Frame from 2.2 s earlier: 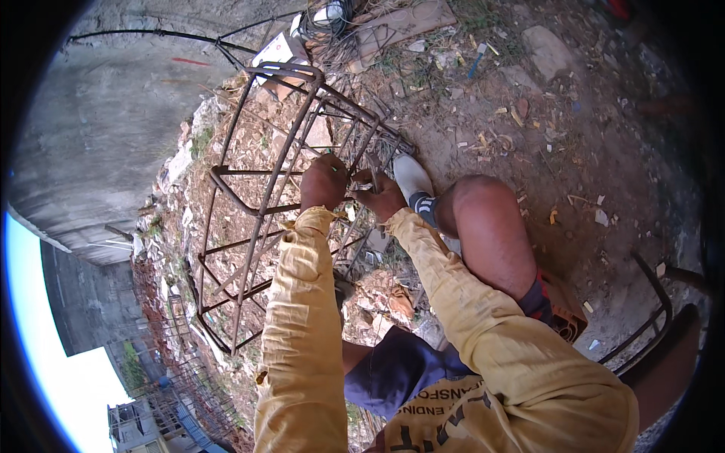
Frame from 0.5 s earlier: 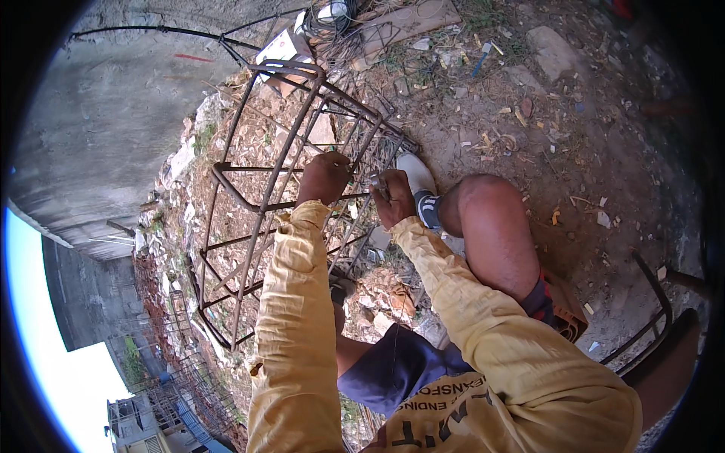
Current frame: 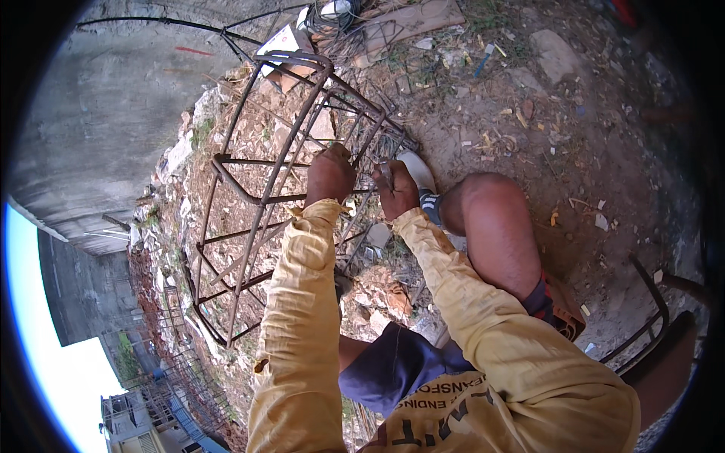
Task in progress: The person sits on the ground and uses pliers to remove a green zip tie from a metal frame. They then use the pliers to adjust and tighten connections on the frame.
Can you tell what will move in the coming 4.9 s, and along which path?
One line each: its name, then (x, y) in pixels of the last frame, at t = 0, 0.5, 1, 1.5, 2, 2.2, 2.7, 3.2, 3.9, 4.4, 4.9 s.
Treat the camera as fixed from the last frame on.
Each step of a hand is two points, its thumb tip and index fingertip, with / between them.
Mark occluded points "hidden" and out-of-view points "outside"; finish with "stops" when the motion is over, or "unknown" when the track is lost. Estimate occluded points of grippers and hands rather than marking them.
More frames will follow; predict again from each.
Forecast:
metal pliers: (386, 176) (374, 170) (398, 167) (398, 173) (402, 165) (401, 167) (361, 139) (368, 170) stops
left hand: (342, 163)/(345, 157) (347, 165)/(350, 161) (339, 160)/(330, 161) (345, 167)/(339, 167) (354, 178)/(347, 162) (356, 176)/(348, 164) (350, 171)/(349, 169) (352, 163)/(346, 170) (334, 160)/(320, 163) (340, 169)/(326, 169) (337, 186)/(336, 186)
right hand: (377, 174)/(381, 168) (366, 174)/(371, 164) (387, 162)/(389, 165) (388, 171)/(391, 167) (392, 167)/(399, 164) (390, 165)/(397, 161) (352, 141)/(357, 137) (359, 174)/(363, 167) (356, 183)/(359, 176) (356, 183)/(360, 181) (358, 183)/(360, 175)

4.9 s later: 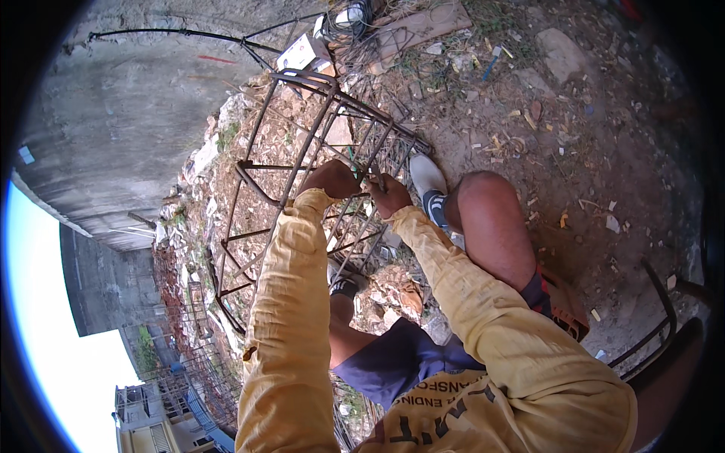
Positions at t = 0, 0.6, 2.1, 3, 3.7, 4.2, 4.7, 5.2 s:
metal pliers: (378, 179) (374, 184) (388, 184) (399, 158) (410, 161) (422, 153) (400, 149) (403, 185)
left hand: (350, 188)/(349, 188) (355, 177)/(345, 179) (373, 215)/(374, 197) (373, 193)/(382, 185) (391, 184)/(400, 183) (393, 180)/(401, 182) (395, 193)/(394, 185) (413, 161)/(406, 152)
right hand: (368, 186)/(371, 178) (366, 188)/(371, 183) (381, 185)/(391, 181) (401, 177)/(407, 170) (401, 176)/(407, 175) (406, 169)/(416, 169) (392, 164)/(402, 163) (407, 169)/(414, 178)

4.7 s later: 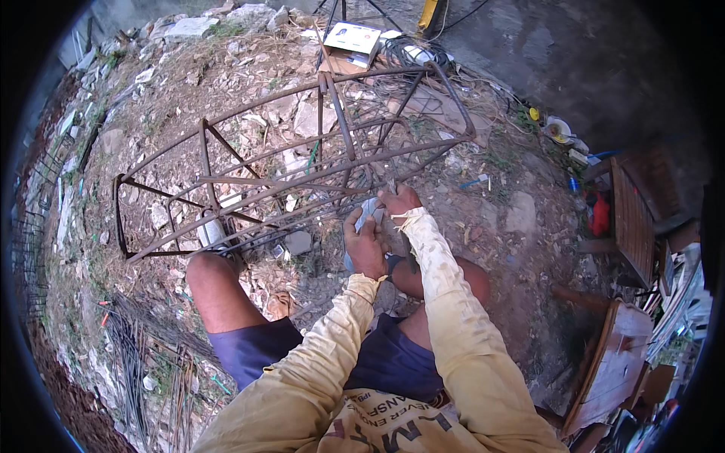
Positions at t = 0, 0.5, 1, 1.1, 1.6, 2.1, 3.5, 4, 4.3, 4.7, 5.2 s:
metal pliers: (393, 188) (372, 215) (350, 242) (352, 244) (377, 300) (382, 249) (384, 234) (387, 238) (404, 223) stops
thin tie wire: hidden hidden (404, 275) (394, 292) hidden hidden hidden hidden hidden hidden hidden
left hand: (371, 218)/(370, 210) (403, 207)/(400, 196) (421, 244)/(403, 223) (401, 251)/(392, 229) (357, 190)/(346, 182) (368, 190)/(368, 177) (363, 194)/(367, 181) stops
right hand: (377, 192)/(382, 198) (384, 206)/(379, 216) (380, 196)/(367, 204) (379, 191)/(368, 200) (362, 283)/(359, 280) (380, 251)/(385, 235) (396, 236)/(374, 255) (382, 243)/(383, 248) (406, 248)/(418, 246) (420, 235)/(426, 207) (408, 238)/(411, 241)

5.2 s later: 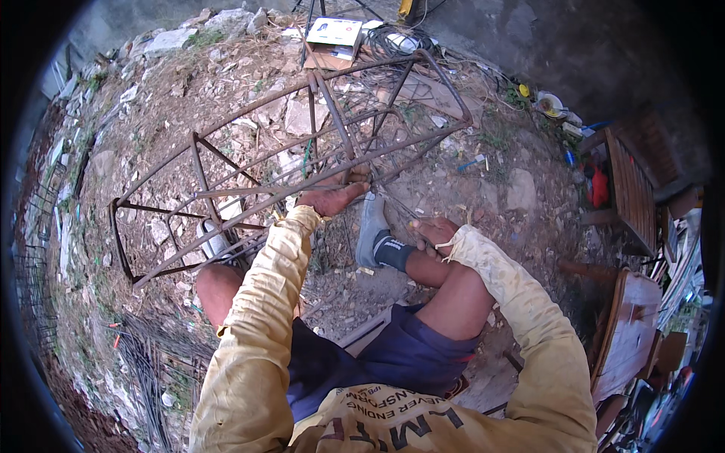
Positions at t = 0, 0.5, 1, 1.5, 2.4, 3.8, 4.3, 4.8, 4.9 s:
metal pliers: (408, 212) (405, 218) (402, 211) (401, 219) (403, 221) (394, 223) (396, 228) (431, 231) (443, 229)
left hand: (361, 190)/(365, 175) (369, 188)/(366, 176) (370, 184)/(366, 174) (363, 184)/(356, 170) (429, 290)/(435, 275) (441, 301)/(437, 289) (430, 303)/(426, 286) (404, 287)/(401, 297) (398, 285)/(392, 296)
right hand: (412, 226)/(415, 228) (412, 215)/(420, 240) (415, 238)/(428, 216) (414, 223)/(408, 243) (400, 244)/(413, 227) (400, 237)/(391, 246) (405, 224)/(390, 244) (440, 216)/(434, 209) (461, 211)/(450, 208)

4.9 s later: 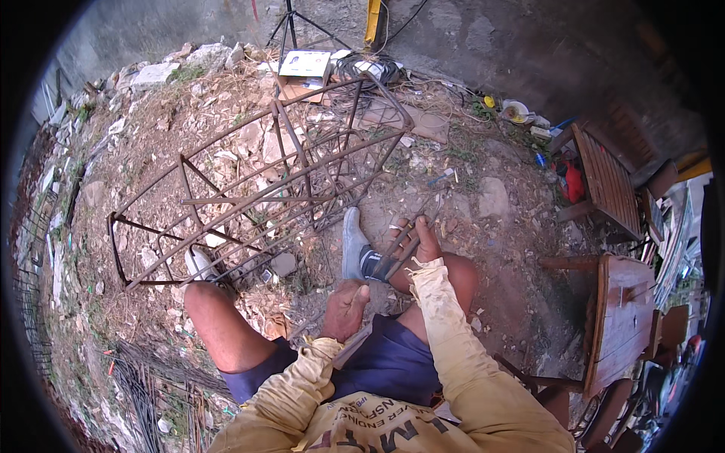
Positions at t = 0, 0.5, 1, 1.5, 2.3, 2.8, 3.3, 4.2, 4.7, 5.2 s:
metal pliers: (410, 236) (441, 209) (397, 255) (380, 256) (362, 242) (369, 250) (366, 258) (365, 263) (353, 264) (346, 298)
rusty rebar cage frame: (258, 187) (258, 187) (258, 187) (258, 187) (256, 193) (257, 190) (250, 195) (240, 199) (240, 203) (227, 210)
left hand: (369, 290)/(366, 302) (349, 293)/(338, 304) (293, 267)/(306, 285) (265, 274)/(288, 288) (188, 234)/(207, 219) (185, 196)/(204, 197) (175, 210)/(214, 190) (181, 204)/(217, 186) (227, 210)/(237, 206) (200, 231)/(244, 222)
right hand: (425, 217)/(414, 216) (429, 199)/(424, 192) (393, 224)/(384, 226) (383, 235)/(373, 227) (351, 214)/(341, 213) (348, 242)/(343, 244) (347, 251)/(341, 253) (347, 250)/(341, 251) (337, 231)/(336, 232) (334, 272)/(328, 271)

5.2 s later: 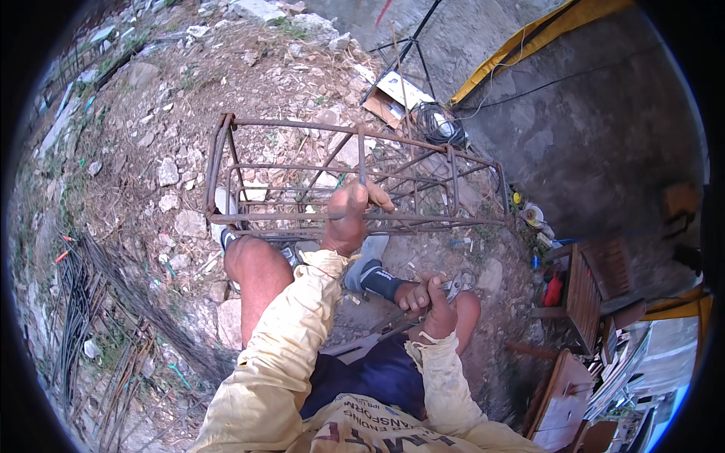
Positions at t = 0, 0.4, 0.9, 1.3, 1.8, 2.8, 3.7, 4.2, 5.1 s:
metal pliers: (436, 300) (477, 305) (484, 278) (434, 234) (429, 227) (418, 263) (417, 231) (420, 216) (360, 253)
rusty rebar cage frame: (362, 181) (367, 189) (373, 194) (374, 190) (374, 190) (386, 192) (400, 192) stops
thin tie wire: hidden (500, 266) (479, 239) (384, 207) (367, 213) (369, 235) (356, 222) (361, 215) (329, 249)
left hand: (358, 186)/(382, 201) (350, 188)/(378, 201) (345, 194)/(374, 180) (341, 206)/(335, 165) (358, 179)/(354, 150) (341, 220)/(336, 204) (318, 243)/(326, 214) (321, 249)/(329, 223) (328, 226)/(335, 227)
right hand: (439, 276)/(427, 275) (507, 274)/(489, 269) (479, 251)/(457, 252) (405, 200)/(397, 214) (397, 202)/(390, 219) (412, 244)/(393, 254) (400, 232)/(392, 215) (401, 215)/(392, 204) (350, 247)/(345, 230)

